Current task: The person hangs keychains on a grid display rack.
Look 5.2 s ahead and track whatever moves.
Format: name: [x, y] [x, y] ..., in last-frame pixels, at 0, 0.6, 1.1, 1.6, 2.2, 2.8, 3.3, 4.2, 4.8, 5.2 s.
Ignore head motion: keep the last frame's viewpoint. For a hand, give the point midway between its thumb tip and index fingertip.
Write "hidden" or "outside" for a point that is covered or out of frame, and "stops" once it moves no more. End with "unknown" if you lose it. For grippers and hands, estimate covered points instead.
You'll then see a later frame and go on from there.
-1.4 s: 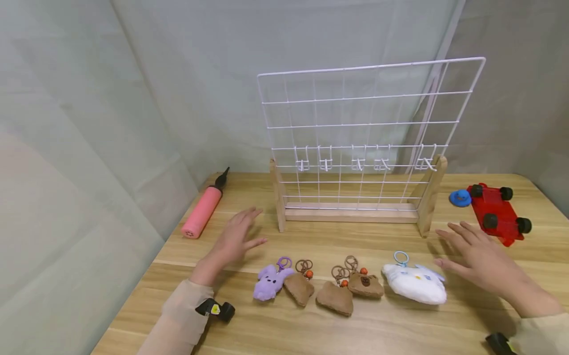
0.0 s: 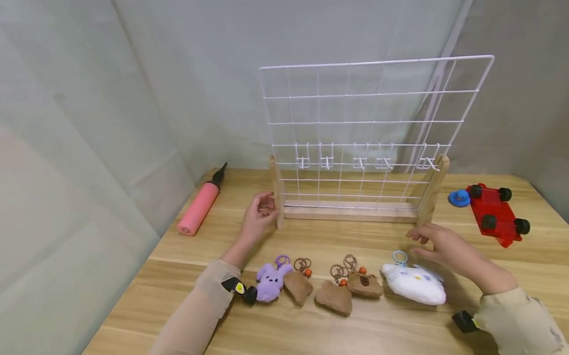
white cat plush keychain: [414, 283] [414, 283] [415, 282] [415, 283] [415, 285] [414, 292] [413, 285] [426, 227] [429, 208] [429, 205]
right hand: [401, 247] [398, 254] [392, 254] [394, 257] [396, 256] [406, 252] [411, 248] [432, 200] [438, 177] [435, 173]

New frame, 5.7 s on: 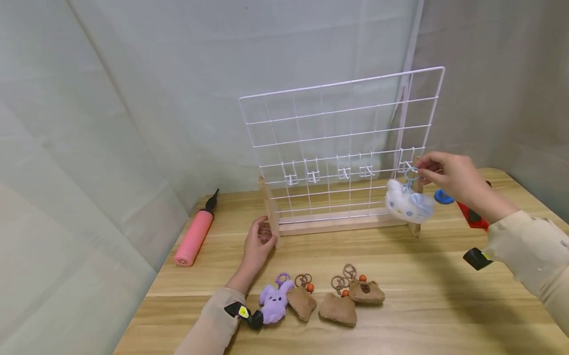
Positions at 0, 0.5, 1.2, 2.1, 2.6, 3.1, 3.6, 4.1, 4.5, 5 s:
right hand: [409, 172] [410, 168] [400, 184] [355, 245] [344, 263] [340, 272] [343, 276] [342, 275] [343, 268] [346, 255]

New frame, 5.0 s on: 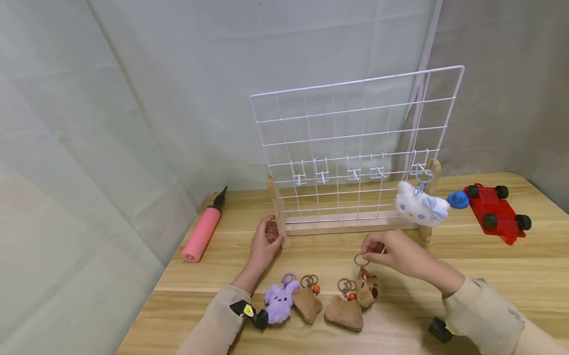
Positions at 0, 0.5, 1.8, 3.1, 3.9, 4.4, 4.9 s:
brown capybara plush keychain: [366, 288] [370, 268] [382, 203] [378, 202] stops
right hand: [354, 258] [363, 241] [379, 179] [380, 181] [367, 212] [357, 236] [346, 261]

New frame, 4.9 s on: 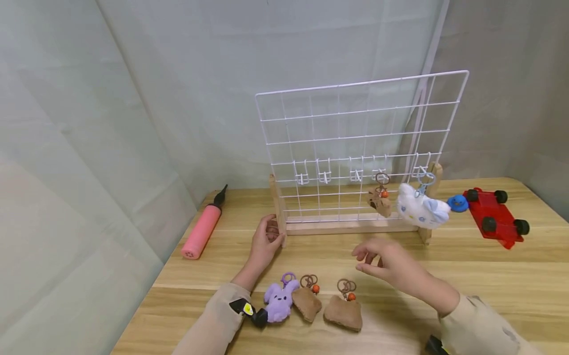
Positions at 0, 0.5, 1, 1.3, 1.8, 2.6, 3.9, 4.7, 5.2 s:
brown capybara plush keychain: [343, 313] [343, 313] [343, 313] [342, 313] [343, 314] [343, 313] [349, 253] [359, 215] [364, 208]
right hand: [347, 262] [337, 279] [335, 288] [335, 289] [335, 287] [339, 284] [345, 230] [354, 188] [358, 182]

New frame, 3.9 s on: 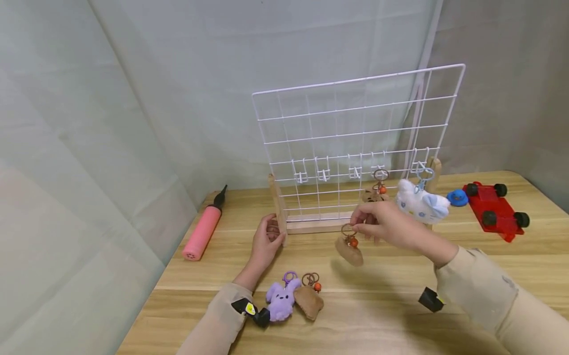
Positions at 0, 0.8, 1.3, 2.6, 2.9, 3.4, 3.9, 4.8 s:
brown capybara plush keychain: [349, 250] [358, 212] [363, 205] [356, 204] stops
right hand: [345, 228] [353, 185] [357, 180] [357, 178] [354, 179] [345, 195] [330, 229] [306, 269]

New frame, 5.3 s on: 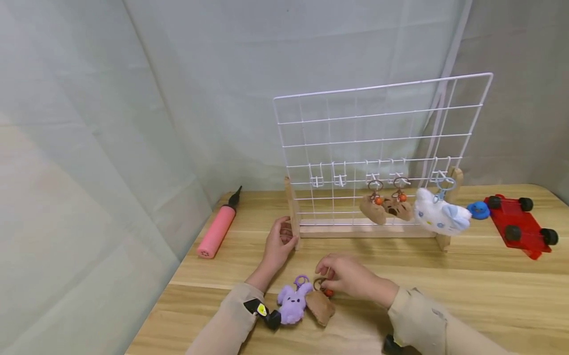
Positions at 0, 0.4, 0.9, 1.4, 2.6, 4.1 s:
brown capybara plush keychain: [320, 307] [320, 307] [320, 308] [320, 308] [320, 305] [343, 229]
right hand: [311, 280] [310, 283] [309, 286] [311, 287] [313, 280] [331, 204]

